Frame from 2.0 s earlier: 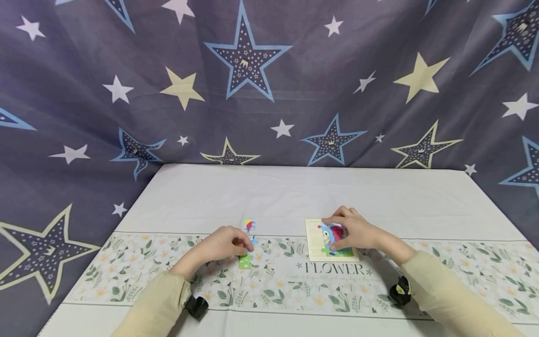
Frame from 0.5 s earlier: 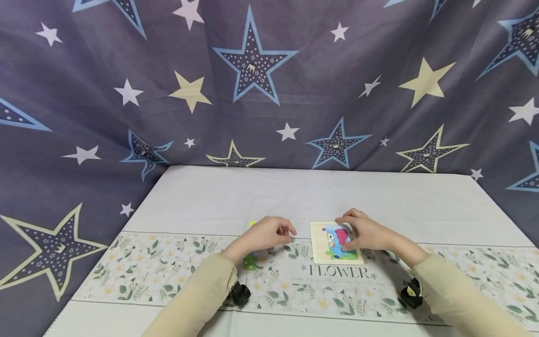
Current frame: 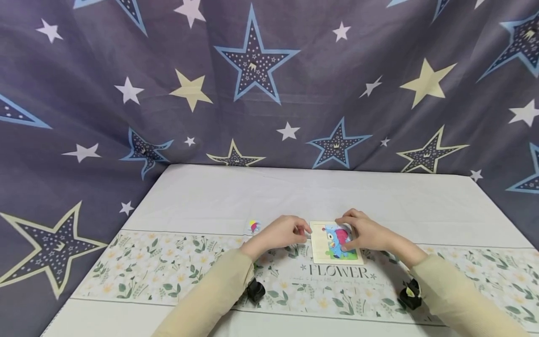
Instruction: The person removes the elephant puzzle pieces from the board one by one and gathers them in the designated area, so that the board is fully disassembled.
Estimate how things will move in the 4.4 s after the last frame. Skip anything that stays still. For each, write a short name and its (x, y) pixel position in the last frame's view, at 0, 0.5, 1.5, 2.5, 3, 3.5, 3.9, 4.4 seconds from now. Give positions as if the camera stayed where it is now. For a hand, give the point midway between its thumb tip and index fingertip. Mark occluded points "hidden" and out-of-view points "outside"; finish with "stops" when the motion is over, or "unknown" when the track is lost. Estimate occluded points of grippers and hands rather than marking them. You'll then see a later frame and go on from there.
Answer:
left hand: (303, 236) (315, 233) (324, 228) stops

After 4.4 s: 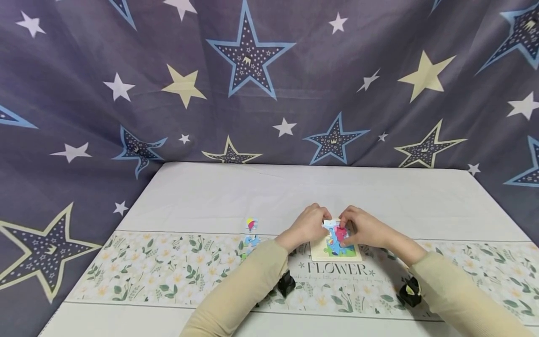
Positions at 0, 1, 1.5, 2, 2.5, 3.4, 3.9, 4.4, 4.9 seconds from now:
light blue and pink puzzle piece (top of elephant's head): (334, 224) (333, 223) (333, 222) (334, 223) (332, 222) (303, 221) (288, 220) (279, 221) (273, 222)
left hand: (324, 225) (324, 225) (323, 225) (322, 222) (317, 222) (293, 214) (280, 214) (272, 214) (267, 215)

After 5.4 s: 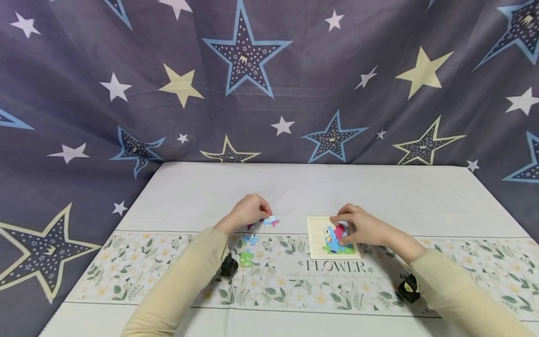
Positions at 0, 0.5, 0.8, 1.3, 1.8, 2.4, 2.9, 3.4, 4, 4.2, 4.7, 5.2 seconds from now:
left hand: (265, 215) (265, 215) (265, 216) (270, 217) (298, 223) (322, 229) (325, 235) (325, 236) (325, 234) (325, 232) (324, 225) (319, 221)

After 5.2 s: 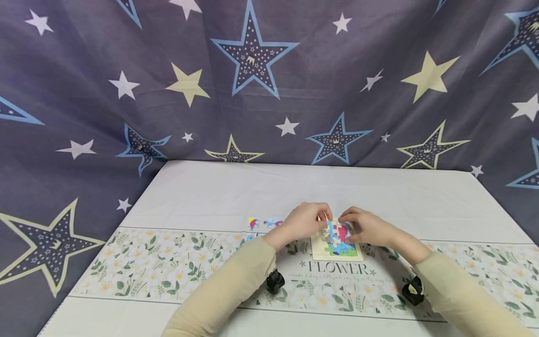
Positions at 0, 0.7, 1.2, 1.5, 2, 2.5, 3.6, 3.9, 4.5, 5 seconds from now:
blue puzzle piece with elephant's eye: (330, 229) (315, 229) (301, 226) (293, 228) (283, 231) (277, 234) (273, 236) stops
left hand: (323, 222) (306, 219) (292, 217) (287, 219) (276, 222) (272, 226) (267, 229) (267, 229) (269, 229) (286, 228)

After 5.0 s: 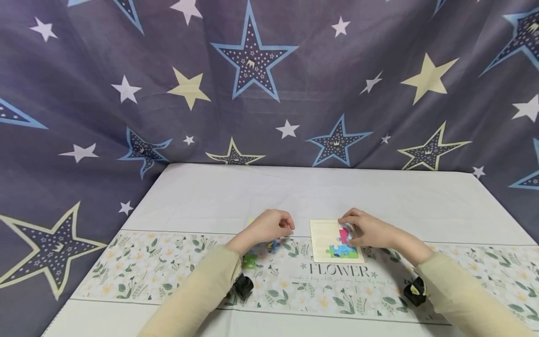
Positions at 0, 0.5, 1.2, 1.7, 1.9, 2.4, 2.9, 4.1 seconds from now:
blue and green puzzle piece (elephant's feet): (338, 251) (338, 251) (339, 251) (339, 251) (339, 251) (340, 250) (340, 250) (323, 248)
left hand: (287, 230) (314, 239) (330, 248) (331, 249) (331, 248) (331, 246) (331, 245) (318, 241)

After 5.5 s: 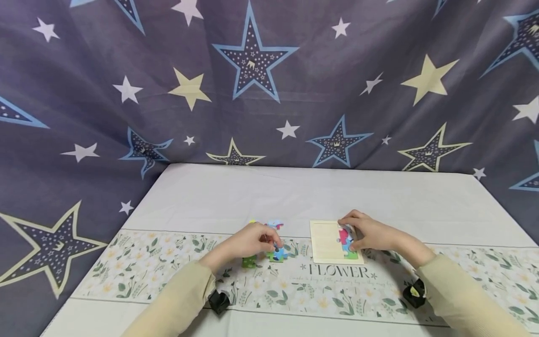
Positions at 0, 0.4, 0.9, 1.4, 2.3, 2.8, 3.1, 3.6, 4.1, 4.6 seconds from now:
left hand: (273, 246) (267, 251) (265, 255) (266, 255) (266, 254) (275, 248) (288, 243) (306, 246) (323, 240) (334, 230)

